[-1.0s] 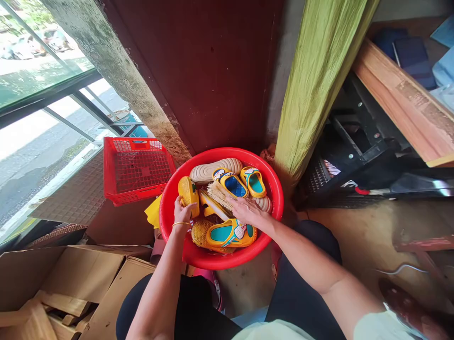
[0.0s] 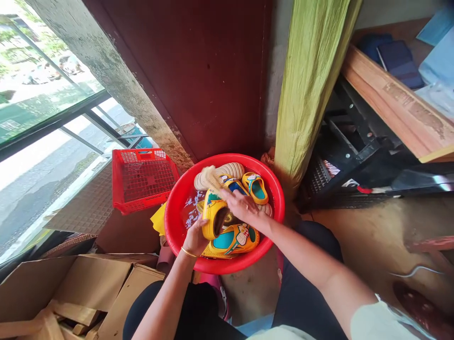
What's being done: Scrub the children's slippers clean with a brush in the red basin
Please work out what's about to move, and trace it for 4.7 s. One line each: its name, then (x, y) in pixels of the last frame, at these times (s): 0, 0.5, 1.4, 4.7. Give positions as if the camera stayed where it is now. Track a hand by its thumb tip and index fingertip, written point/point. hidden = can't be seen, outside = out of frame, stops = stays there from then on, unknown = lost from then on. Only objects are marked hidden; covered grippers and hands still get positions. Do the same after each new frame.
beige scrub brush with blue handle: (216, 184) (222, 190) (218, 197) (216, 216)
left hand: (211, 221)/(214, 208) (213, 228)/(214, 211) (199, 210)/(214, 213) unknown
right hand: (232, 201)/(223, 190) (235, 207)/(224, 198) (231, 208)/(223, 196) (220, 223)/(217, 220)

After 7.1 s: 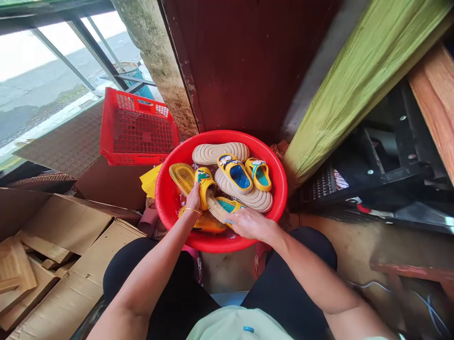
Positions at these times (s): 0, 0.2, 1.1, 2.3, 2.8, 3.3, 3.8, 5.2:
beige scrub brush with blue handle: (220, 212) (224, 216) (234, 204) (236, 195) (223, 185) (200, 183) (209, 180) (231, 181)
yellow clog with green dinosaur: (205, 186) (205, 186) hidden (215, 189) (217, 196) (203, 201) (203, 197) (194, 178)
right hand: (236, 223)/(228, 222) (238, 226)/(228, 221) (255, 214)/(244, 210) (238, 209)/(234, 206) (239, 210)/(232, 192) (219, 200)/(212, 186) (223, 202)/(217, 187) (237, 194)/(235, 182)

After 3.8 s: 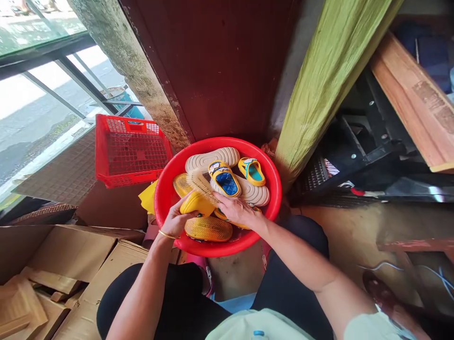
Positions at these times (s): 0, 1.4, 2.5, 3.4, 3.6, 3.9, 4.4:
beige scrub brush with blue handle: (204, 188) (226, 185) (253, 169) (211, 182) (196, 193) (212, 179) (205, 215)
yellow clog with green dinosaur: (198, 204) (185, 187) (242, 177) stops
yellow slipper with blue insole: (182, 184) (182, 184) (192, 192) (191, 192) (196, 198) (198, 193) (193, 190)
left hand: (200, 213)/(197, 195) (188, 200)/(177, 182) (203, 189)/(197, 176) (197, 195)/(191, 183) (197, 204)/(194, 190) (197, 209)/(192, 189) (186, 193)/(188, 187)
right hand: (220, 206)/(212, 193) (232, 197)/(230, 186) (247, 177)/(250, 169) (226, 196)/(221, 183) (219, 206)/(208, 193) (224, 197)/(217, 184) (222, 228)/(211, 214)

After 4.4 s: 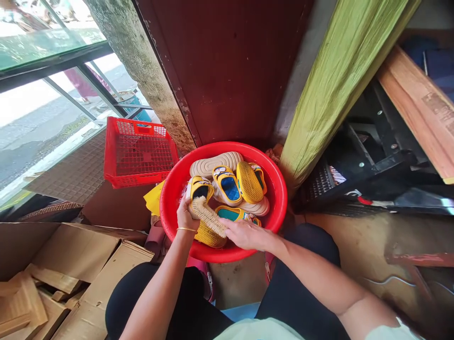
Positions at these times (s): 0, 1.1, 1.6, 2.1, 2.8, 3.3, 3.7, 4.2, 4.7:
beige scrub brush with blue handle: (210, 217) hidden (215, 189) (223, 178) (238, 175) (250, 160) (235, 162) (237, 164) (248, 163)
yellow slipper with blue insole: (199, 192) (200, 198) (203, 201) (208, 203) (204, 189) (236, 181) (228, 181) (253, 193) (248, 185)
yellow clog with green dinosaur: (210, 235) (210, 235) (210, 235) (210, 235) (210, 235) (210, 235) (210, 235) (202, 227) (204, 232)
left hand: (192, 195)/(194, 189) (208, 200)/(202, 196) (203, 203)/(205, 199) (208, 200)/(212, 199) (203, 200)/(196, 190) (236, 196)/(230, 178) (230, 198)/(223, 177) (198, 213)/(193, 203) (209, 216)/(208, 211)

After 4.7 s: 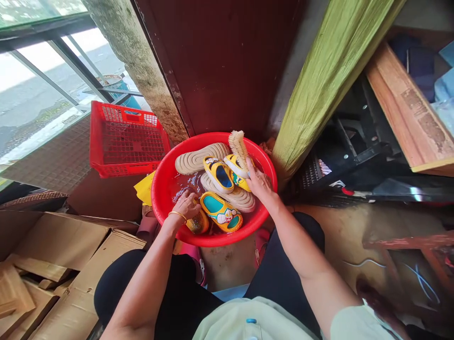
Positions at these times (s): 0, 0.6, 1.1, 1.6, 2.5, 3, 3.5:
beige scrub brush with blue handle: (241, 154) (226, 174) (213, 190) (213, 182) (212, 169) (217, 169) (224, 167)
yellow clog with green dinosaur: (196, 219) (189, 207) (186, 192) (184, 175) (202, 182) (206, 180) hidden
left hand: (202, 205)/(200, 201) (189, 209)/(184, 192) unknown

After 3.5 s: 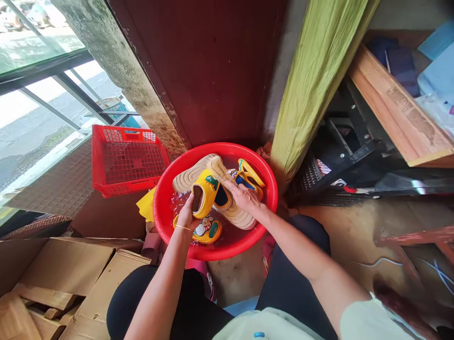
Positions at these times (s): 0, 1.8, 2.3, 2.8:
beige scrub brush with blue handle: (223, 176) (222, 174) (225, 170) (211, 208)
yellow clog with green dinosaur: hidden (206, 199) (201, 191) (191, 180)
right hand: (231, 197)/(222, 186) (233, 195)/(225, 183) (235, 192)/(228, 178) (226, 219)/(215, 207)

